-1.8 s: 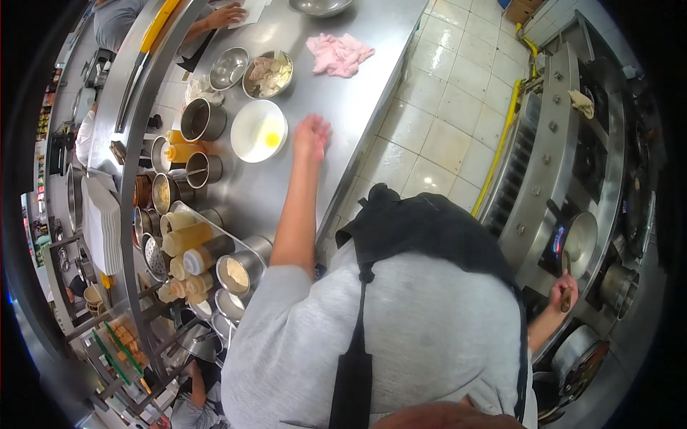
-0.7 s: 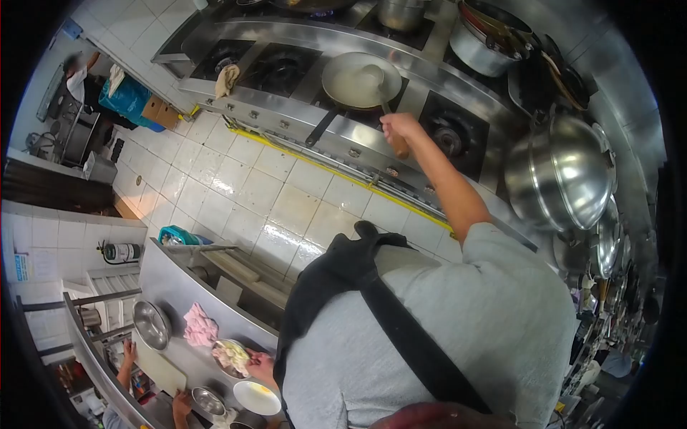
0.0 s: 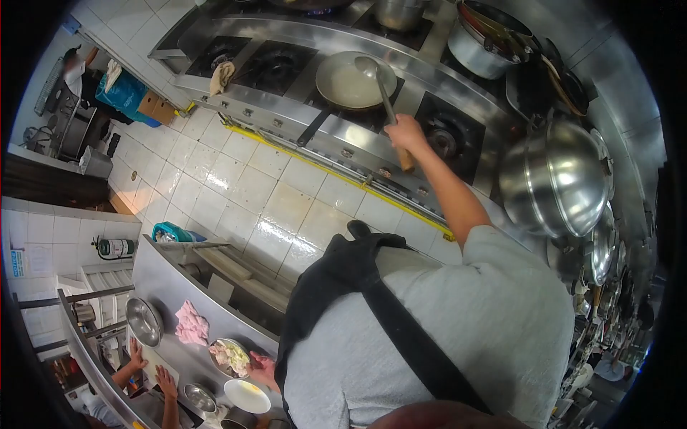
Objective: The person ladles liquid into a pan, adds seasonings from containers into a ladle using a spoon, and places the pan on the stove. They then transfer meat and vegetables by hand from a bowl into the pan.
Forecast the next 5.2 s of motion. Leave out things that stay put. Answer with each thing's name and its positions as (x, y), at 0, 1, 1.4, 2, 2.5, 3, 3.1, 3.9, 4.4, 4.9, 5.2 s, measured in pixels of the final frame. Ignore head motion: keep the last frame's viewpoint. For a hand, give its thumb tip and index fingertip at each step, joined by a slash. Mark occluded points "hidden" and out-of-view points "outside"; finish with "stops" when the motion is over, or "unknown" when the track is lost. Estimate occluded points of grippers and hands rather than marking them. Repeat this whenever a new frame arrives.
steel ladle with wooden handle: (385, 102) (382, 105) (387, 85) (402, 105) (527, 35) (520, 31) (519, 32) (514, 46) stops
steel bowl of meat and vegetables: (231, 357) (231, 357) (231, 357) (231, 357) (231, 357) (231, 357) (231, 357) (228, 356) (232, 310) (271, 241) (275, 231)
left hand: (244, 363)/(249, 354) (244, 358)/(250, 355) (241, 358)/(252, 356) (243, 334)/(256, 337) (250, 315)/(263, 321) (252, 349)/(252, 358) (248, 354)/(243, 352) (248, 351)/(242, 346) (247, 345)/(240, 333) (275, 309)/(265, 289) (278, 307)/(255, 291)
right hand: (387, 125)/(393, 127) (382, 114)/(384, 121) (395, 117)/(400, 120) (423, 144)/(420, 129) (535, 49)/(522, 45) (547, 36)/(531, 34) (552, 42)/(546, 38) (276, 371)/(266, 354) (276, 235)/(272, 228) (252, 272)/(226, 269) (276, 286)/(242, 286)

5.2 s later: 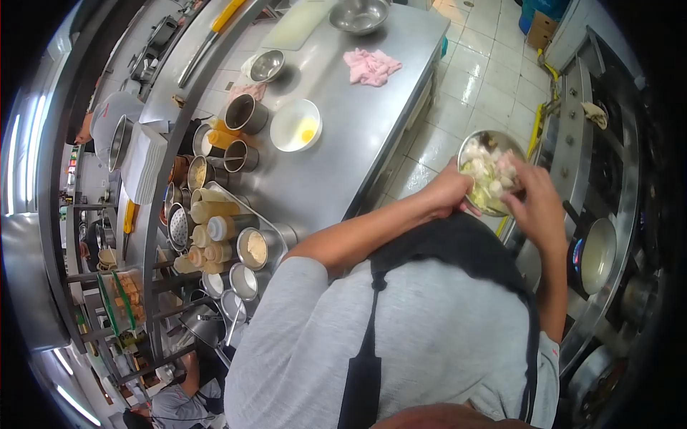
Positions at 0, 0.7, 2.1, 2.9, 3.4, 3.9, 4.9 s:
steel bowl of meat and vegetables: (492, 172) (495, 170) (514, 174) (521, 176) (526, 177) (540, 192) (558, 185)
handful of pale food pieces: hidden hidden (523, 173) (529, 183) (562, 192) hidden hidden
left hand: (471, 187)/(474, 158) (474, 188)/(488, 170) (477, 186)/(488, 171) (483, 187)/(492, 168) (487, 186)/(495, 159) (492, 192)/(502, 174) (508, 201)/(514, 166)
right hand: (512, 197)/(515, 161) (503, 202)/(503, 182) (520, 169)/(519, 163) (527, 184)/(521, 174) (571, 190)/(560, 171) (600, 248)/(600, 253) (599, 189)/(603, 182)

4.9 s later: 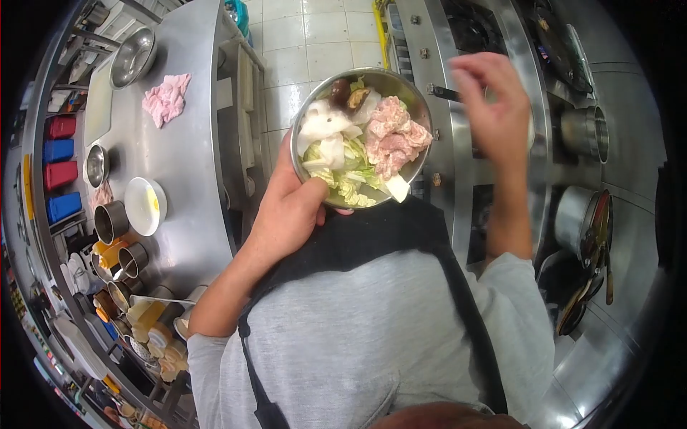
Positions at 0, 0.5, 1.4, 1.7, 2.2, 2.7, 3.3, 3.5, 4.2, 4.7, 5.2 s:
steel bowl of meat and vegetables: (362, 138) (334, 145) (327, 151) (327, 151) (348, 145) (353, 142) (354, 147) (354, 149) (353, 147) (353, 142) (354, 140)
left hand: (320, 184)/(314, 127) (314, 187)/(303, 124) (309, 191)/(307, 134) (310, 190)/(304, 130) (313, 188)/(306, 129) (316, 187)/(311, 136) (315, 192)/(310, 138) (316, 192)/(311, 140) (313, 191)/(314, 142) stops
right hand: (461, 75)/(461, 62) (337, 125)/(334, 113) (326, 139)/(322, 130) (328, 141)/(327, 136) (361, 117)/(343, 118) (399, 106)/(373, 101) (391, 117)/(354, 116) (393, 119)/(363, 120) (404, 114)/(370, 132) (396, 120)/(366, 129) (385, 150)/(374, 135)

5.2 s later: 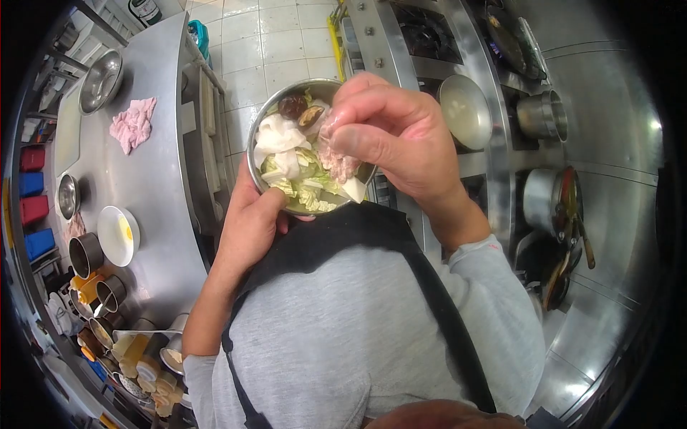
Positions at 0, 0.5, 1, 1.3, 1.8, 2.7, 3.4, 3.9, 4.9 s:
steel bowl of meat and vegetables: (312, 146) (312, 147) (314, 149) (314, 149) (314, 151) (252, 138) (203, 38) outside outside
left hand: (281, 188)/(277, 147) (281, 189)/(276, 145) (281, 191)/(277, 145) (281, 192)/(277, 145) (278, 191)/(278, 147) (215, 178)/(236, 143) (171, 61)/(186, 53) (183, 5)/(196, 3) outside
right hand: (339, 142)/(328, 130) (352, 147)/(349, 128) (364, 138)/(353, 127) (357, 139)/(341, 135) (355, 139)/(326, 130) (286, 114)/(276, 84) outside outside unknown

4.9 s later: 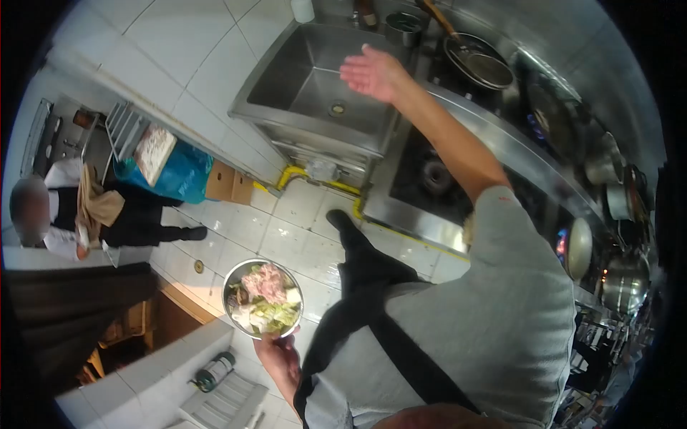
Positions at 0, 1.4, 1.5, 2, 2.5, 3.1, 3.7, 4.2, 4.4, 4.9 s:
steel bowl of meat and vegetables: (263, 299) (237, 140) (236, 142) (236, 143) (232, 153) (235, 198) (386, 272) (508, 321) (526, 336) (560, 299)
left hand: (274, 329)/(264, 311) (232, 161)/(229, 158) (231, 162)/(228, 159) (231, 163)/(229, 162) (225, 179)/(224, 170) (222, 233)/(228, 209) (353, 296)/(368, 264) (490, 333)/(499, 315) (513, 343)/(520, 329) (548, 298)/(553, 290)
right hand: (365, 46)/(348, 61) (341, 19)/(340, 21) (339, 15)/(338, 18) (344, 14)/(348, 13) (354, 42)/(356, 35) (391, 228)/(394, 231) (421, 290)/(428, 271) (527, 332)/(533, 327) (541, 343)/(546, 337) (583, 307)/(580, 303)

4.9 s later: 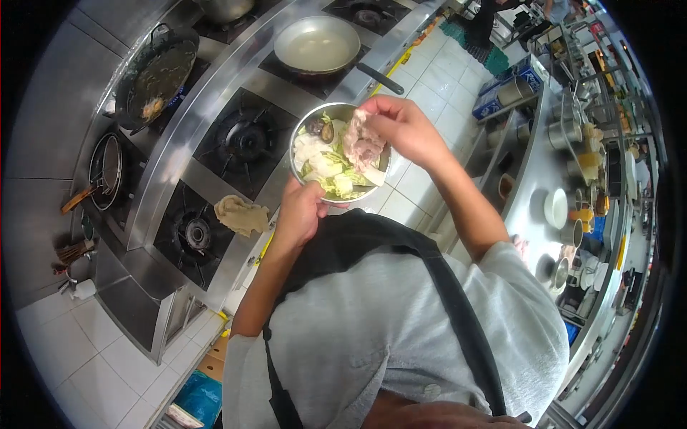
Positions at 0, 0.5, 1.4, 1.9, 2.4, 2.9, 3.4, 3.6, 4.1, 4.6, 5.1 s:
steel bowl of meat and vegetables: (340, 152) (295, 116) (302, 90) (273, 123) (207, 182) stops
round fine-mesh strainer with metal handle: (110, 164) (110, 164) (110, 164) (110, 164) (110, 164) (110, 164) (110, 164) (110, 164) (86, 165) (74, 128) (125, 86)
slice of raw pink meat: (359, 131) (306, 99) (309, 71) hidden hidden hidden hidden hidden hidden hidden hidden
left hand: (320, 189)/(323, 160) (282, 142)/(280, 124) (307, 110)/(291, 103) (273, 149)/(273, 138) (216, 203)/(212, 195) (158, 218)/(163, 217) (94, 175)/(93, 172) (93, 175)/(92, 174) (73, 201)/(71, 205) (81, 179)/(84, 177) (119, 126)/(123, 130)
right hand: (367, 122)/(360, 122) (311, 90)/(306, 90) (319, 64)/(309, 62) (287, 82)/(262, 75) (338, 144)/(334, 136) (399, 187)/(398, 191) (410, 206)/(408, 210) (408, 225)/(407, 230) (382, 189)/(379, 189) (370, 170)/(368, 172) (381, 210)/(378, 210)

